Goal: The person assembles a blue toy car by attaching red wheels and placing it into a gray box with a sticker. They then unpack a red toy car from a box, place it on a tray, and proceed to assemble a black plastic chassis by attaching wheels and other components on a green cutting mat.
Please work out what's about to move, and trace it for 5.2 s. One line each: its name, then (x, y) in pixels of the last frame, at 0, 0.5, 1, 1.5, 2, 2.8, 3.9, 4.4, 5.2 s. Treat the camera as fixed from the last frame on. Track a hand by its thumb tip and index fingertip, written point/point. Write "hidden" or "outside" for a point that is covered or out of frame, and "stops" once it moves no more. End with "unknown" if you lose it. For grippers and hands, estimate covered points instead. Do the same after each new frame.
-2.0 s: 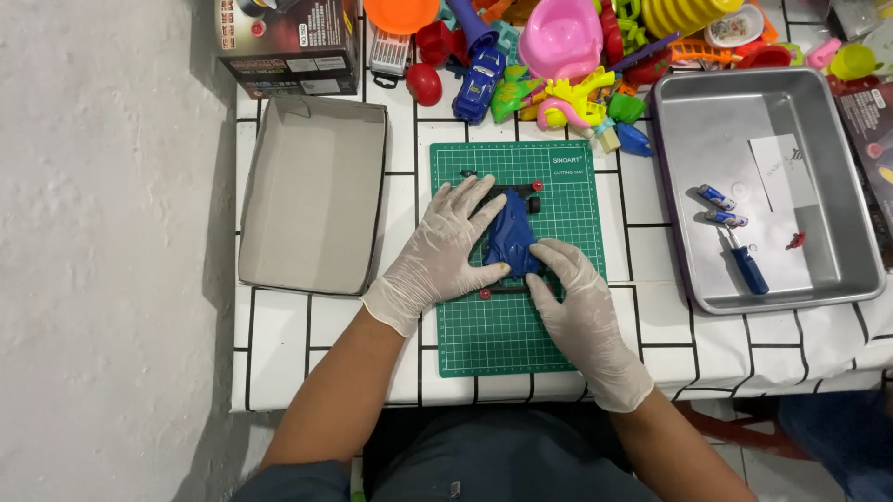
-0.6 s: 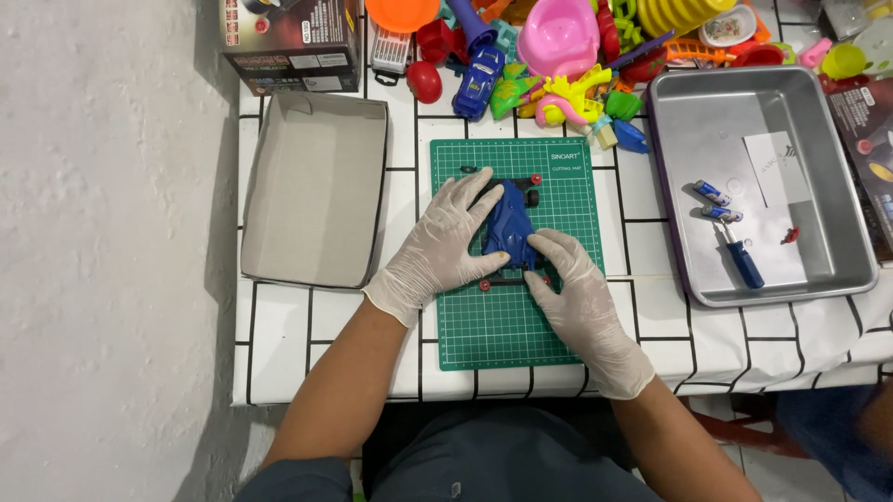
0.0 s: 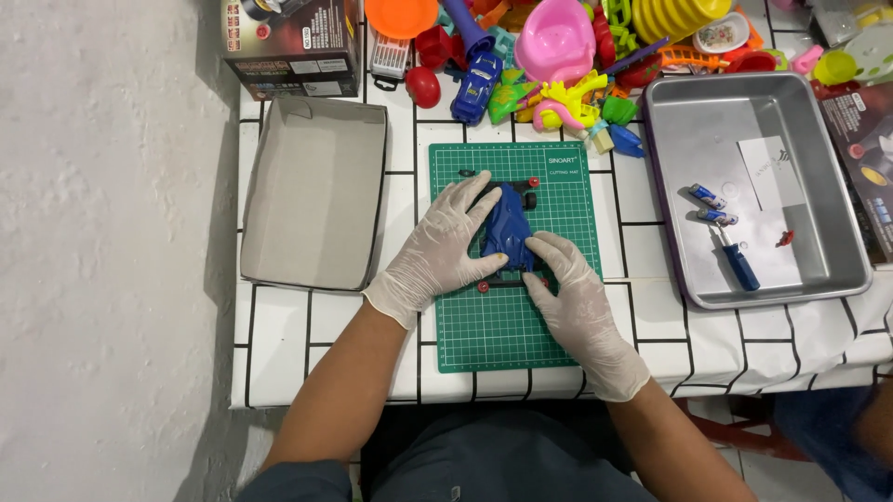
blue toy race car with red rollers: (507, 233) (509, 232) (508, 232) (515, 210) (510, 180) (477, 180) stops
left hand: (505, 262)/(501, 189) (505, 264)/(502, 189) (503, 263)/(499, 188) (500, 210)/(440, 135) (523, 205)/(513, 173) (505, 189)/(493, 162) (503, 192)/(477, 151) stops
right hand: (525, 276)/(525, 239) (534, 236)/(542, 223) (504, 240)/(529, 239) (508, 228)/(527, 215) (505, 184)/(522, 185) (497, 233)/(494, 180) stops

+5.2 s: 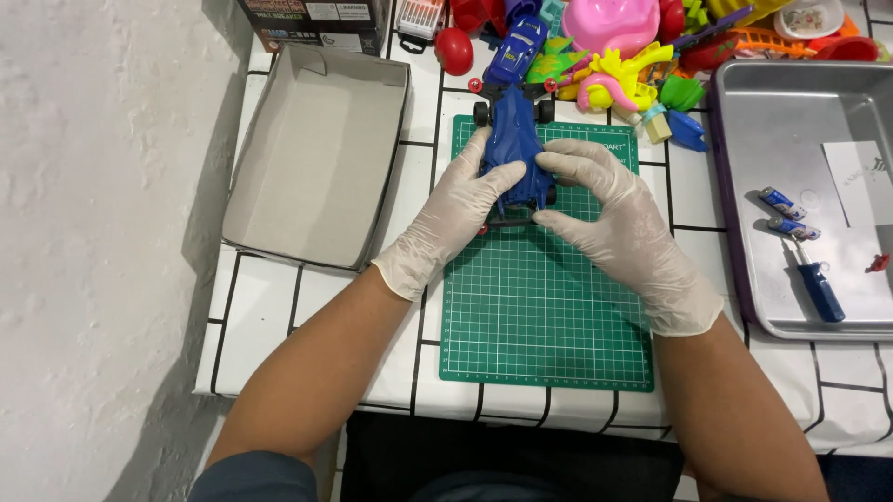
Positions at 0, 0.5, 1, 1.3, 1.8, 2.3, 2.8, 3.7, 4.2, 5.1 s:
blue toy race car with red rollers: (513, 151) (514, 151) (514, 149) (514, 147) (512, 150) (446, 107) (447, 110) (464, 136) (471, 147) (472, 152)
left hand: (544, 159)/(508, 117) (541, 161)/(506, 119) (547, 165)/(508, 120) (546, 166)/(509, 118) (543, 161)/(505, 117) (464, 104)/(425, 71) (458, 107)/(425, 79) (486, 121)/(460, 111) (490, 132)/(479, 127) (496, 136)/(490, 138)
right hand: (531, 219)/(534, 153) (531, 218)/(534, 154) (530, 218)/(534, 153) (528, 216)/(534, 154) (525, 215)/(530, 151) (557, 172)/(553, 142) (506, 164)/(514, 159) (484, 201)/(493, 198) (487, 200)/(488, 198) (490, 188)/(487, 177)

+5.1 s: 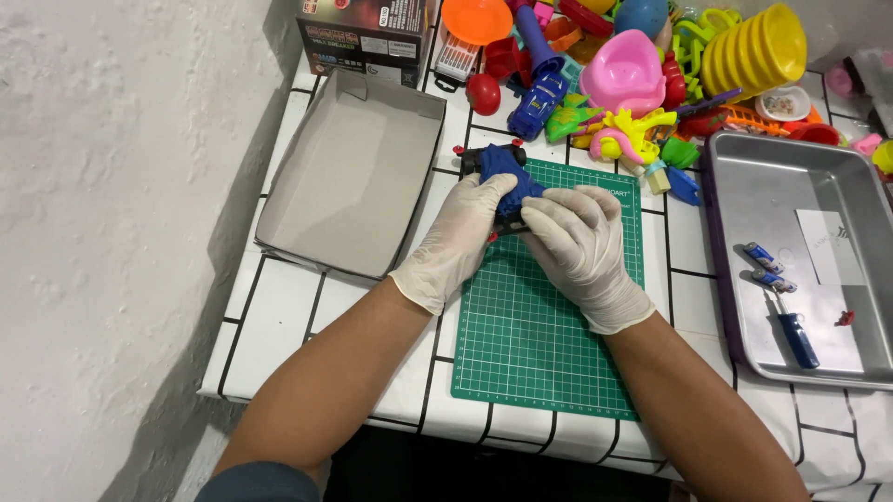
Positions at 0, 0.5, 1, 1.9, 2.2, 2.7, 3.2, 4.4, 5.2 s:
blue toy race car with red rollers: (504, 184) (509, 180) (513, 179) (516, 177) (514, 158) (524, 154) (520, 153) (538, 177) (541, 186)
left hand: (527, 172)/(516, 174) (535, 166)/(499, 161) (530, 169)/(504, 163) (534, 169)/(512, 163) (539, 158)/(498, 136) (563, 175)/(509, 128) (557, 181)/(499, 131) (568, 198)/(534, 149) (575, 210)/(548, 159)
right hand: (519, 218)/(521, 207) (521, 218)/(529, 194) (523, 227)/(530, 201) (528, 218)/(538, 208) (568, 222)/(597, 174) (520, 224)/(537, 176) (528, 221)/(533, 182) (556, 204)/(571, 162) (548, 209)/(563, 170)

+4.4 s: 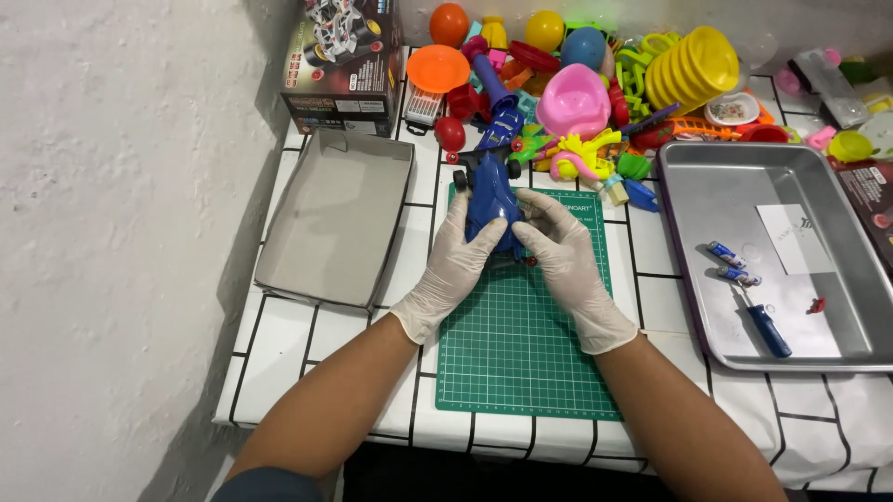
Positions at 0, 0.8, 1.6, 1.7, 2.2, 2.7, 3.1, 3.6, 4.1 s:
blue toy race car with red rollers: (491, 204) (494, 210) (353, 194) (349, 199) (353, 203) (354, 207) (354, 209) (346, 221) (346, 221)
left hand: (518, 219)/(487, 179) (525, 229)/(501, 187) (366, 196)/(343, 169) (355, 200)/(338, 179) (363, 213)/(351, 197) (352, 210)/(337, 195) (339, 206)/(329, 189) (530, 262)/(515, 193) (551, 276)/(547, 229)
right hand: (510, 225)/(521, 187) (504, 230)/(516, 194) (389, 209)/(390, 186) (373, 223)/(367, 201) (345, 245)/(358, 211) (345, 249)/(354, 215) (348, 248)/(357, 212) (628, 213)/(637, 162) (753, 197)/(796, 200)

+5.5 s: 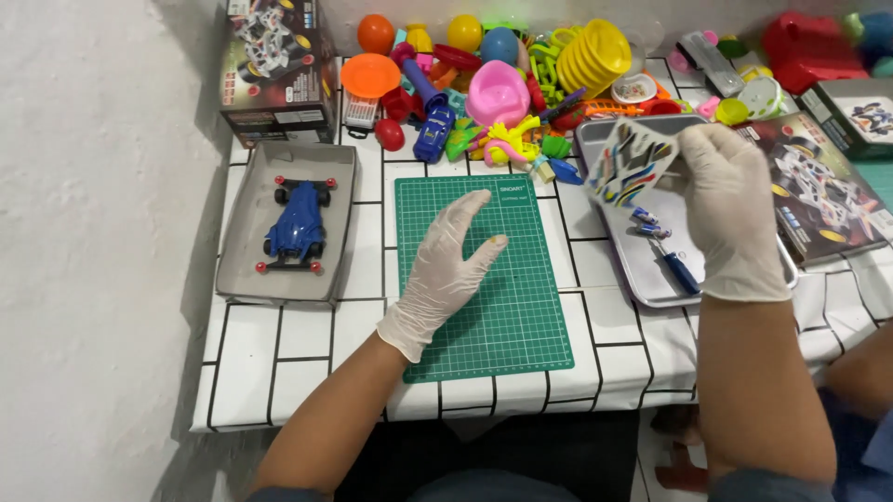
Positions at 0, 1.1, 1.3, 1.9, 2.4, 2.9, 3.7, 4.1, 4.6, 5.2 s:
blue toy race car with red rollers: (297, 223) (297, 223) (297, 223) (360, 264) (414, 228) (425, 164) (412, 140) (440, 156) (566, 149) (638, 135)
gray cardboard box: (289, 223) (302, 221) (298, 228) (358, 268) (414, 217) (424, 153) (418, 129) (446, 148) (564, 139) (635, 129)
colorful sticker sheet with white back: (631, 163) (312, 208) (312, 208) (383, 236) (441, 206) (453, 149) (459, 117) (490, 136) (611, 128) (689, 122)
left hand: (505, 240)/(488, 191) (254, 239)/(232, 223) (242, 250)/(239, 237) (310, 314)/(286, 263) (367, 250)/(354, 207) (355, 171)/(353, 179) (319, 152)/(321, 129) (345, 161)/(351, 130) (485, 97)/(442, 129) (566, 134)/(520, 83)
right hand: (683, 129)/(669, 150) (326, 247)/(352, 243) (332, 250)/(349, 250) (412, 267)/(425, 270) (468, 227)/(470, 216) (478, 170)/(477, 155) (496, 161)/(497, 141) (520, 178)/(524, 163) (648, 191)/(636, 165) (725, 191)/(713, 171)

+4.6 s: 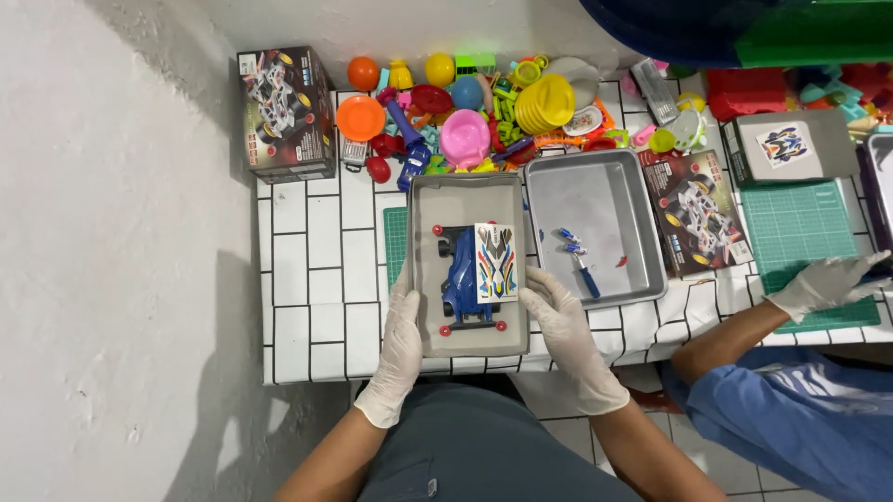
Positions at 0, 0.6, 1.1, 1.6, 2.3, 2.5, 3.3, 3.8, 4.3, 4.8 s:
blue toy race car with red rollers: (467, 278) (508, 271) (613, 335) (755, 490) outside outside outside outside outside outside
gray cardboard box: (470, 264) (509, 260) (604, 324) (715, 461) outside outside outside outside outside outside
colorful sticker sheet with white back: (495, 262) (537, 263) (638, 344) outside outside outside outside outside outside outside
left hand: (415, 272)/(400, 255) (463, 278)/(445, 232) (565, 311)/(575, 268) (711, 441)/(739, 398) outside outside outside outside outside outside
right hand: (519, 292)/(522, 264) (557, 298)/(562, 275) (635, 383)/(648, 366) outside outside outside outside outside outside outside

